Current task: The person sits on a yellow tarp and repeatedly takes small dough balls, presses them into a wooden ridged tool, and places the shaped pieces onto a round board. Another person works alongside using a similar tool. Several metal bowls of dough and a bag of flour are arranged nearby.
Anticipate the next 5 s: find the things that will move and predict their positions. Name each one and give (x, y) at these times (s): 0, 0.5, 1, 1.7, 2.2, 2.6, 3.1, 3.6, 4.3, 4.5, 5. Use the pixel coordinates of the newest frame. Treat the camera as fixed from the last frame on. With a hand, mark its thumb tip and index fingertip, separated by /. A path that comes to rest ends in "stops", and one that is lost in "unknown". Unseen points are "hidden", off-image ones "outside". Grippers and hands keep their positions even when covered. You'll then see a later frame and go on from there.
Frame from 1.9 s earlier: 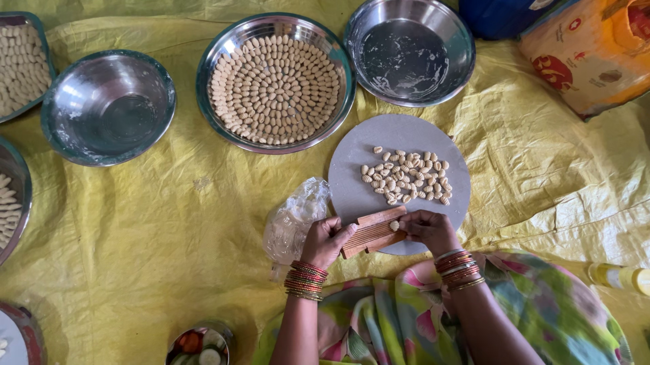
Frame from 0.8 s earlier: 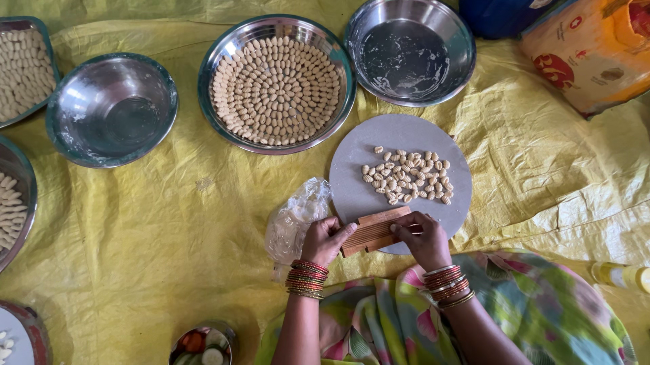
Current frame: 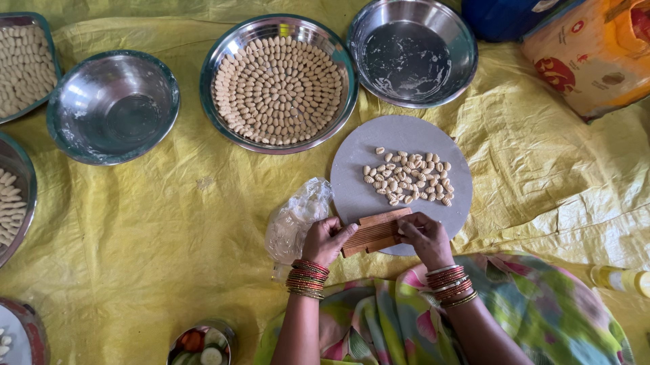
wooden ridged tool: (375, 231) (382, 232) (387, 226) (387, 226) (387, 226) (387, 226) (387, 226) (387, 226) (382, 230) stops
small dough piece: (400, 229) (426, 206) stops
small dough piece: hidden hidden hidden hidden (369, 235) (367, 241) (369, 237) (413, 215) (414, 221) (414, 224) (397, 233)
left hand: (355, 225)/(336, 241) (354, 231)/(335, 240) (342, 215)/(346, 222) (362, 229)/(366, 203) (373, 232)/(376, 208) (368, 229)/(373, 208) (373, 234)/(372, 211) (362, 235)/(359, 207) (342, 221)/(336, 241) (350, 228)/(330, 249) (347, 229)/(331, 243)
right hand: (403, 225)/(401, 224) (428, 213)/(427, 208) (397, 232)/(399, 220) (365, 253)/(364, 236) (371, 247)/(374, 237) (373, 248)/(371, 232) (380, 243)/(377, 232) (414, 217)/(419, 207) (417, 222)/(413, 218) (423, 215)/(413, 216) (397, 232)/(395, 225)

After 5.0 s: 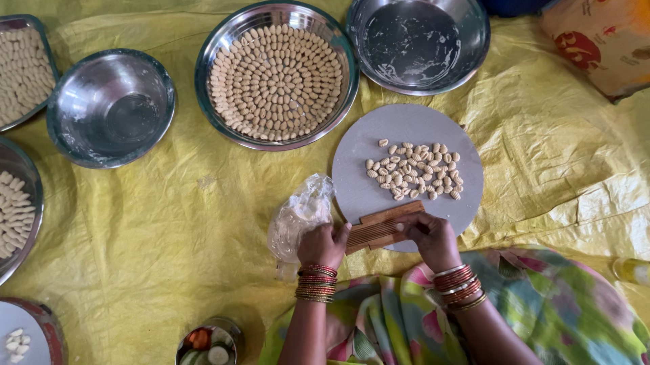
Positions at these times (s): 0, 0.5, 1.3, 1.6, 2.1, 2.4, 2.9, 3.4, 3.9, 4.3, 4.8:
small dough piece: (400, 227) (411, 217) (406, 222) (378, 230) (364, 226) (367, 225) (373, 222) (379, 219) (383, 218) (384, 219) (376, 222)
left hand: (349, 224)/(334, 238) (362, 221)/(360, 231) (360, 219)/(360, 231) (360, 218)/(360, 232) (356, 214)/(360, 227) (355, 216)/(358, 227) stops
right hand: (400, 227)/(398, 220) (413, 219)/(408, 213) (410, 222)/(407, 218) (383, 230)/(377, 224) (368, 226)/(367, 220) (372, 226)/(370, 219) (375, 223)/(375, 219) (385, 220)/(384, 215) (391, 217)/(390, 213) (393, 216)/(393, 215) (376, 224)/(382, 212)

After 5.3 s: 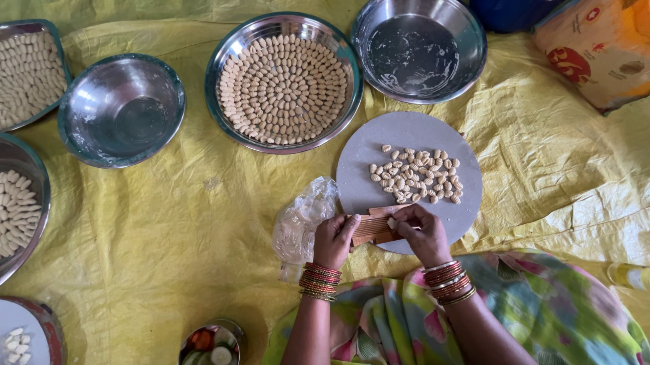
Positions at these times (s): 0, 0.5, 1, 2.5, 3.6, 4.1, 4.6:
wooden ridged tool: (381, 225) (381, 226) (381, 225) (397, 225) (390, 226) (387, 225) (383, 227)
small dough piece: (392, 223) (390, 224) (393, 225) (365, 185) stops
left hand: (357, 216)/(357, 232) (357, 216)/(357, 232) (356, 216)/(357, 231) (368, 237)/(379, 220) (361, 237)/(363, 211) (353, 223)/(351, 229) (361, 237)/(338, 251)
right hand: (396, 224)/(396, 218) (391, 226)/(392, 217) (394, 224)/(393, 218) (374, 241)/(370, 229) (409, 220)/(409, 213) (421, 218)/(420, 211) (416, 219)/(412, 215)

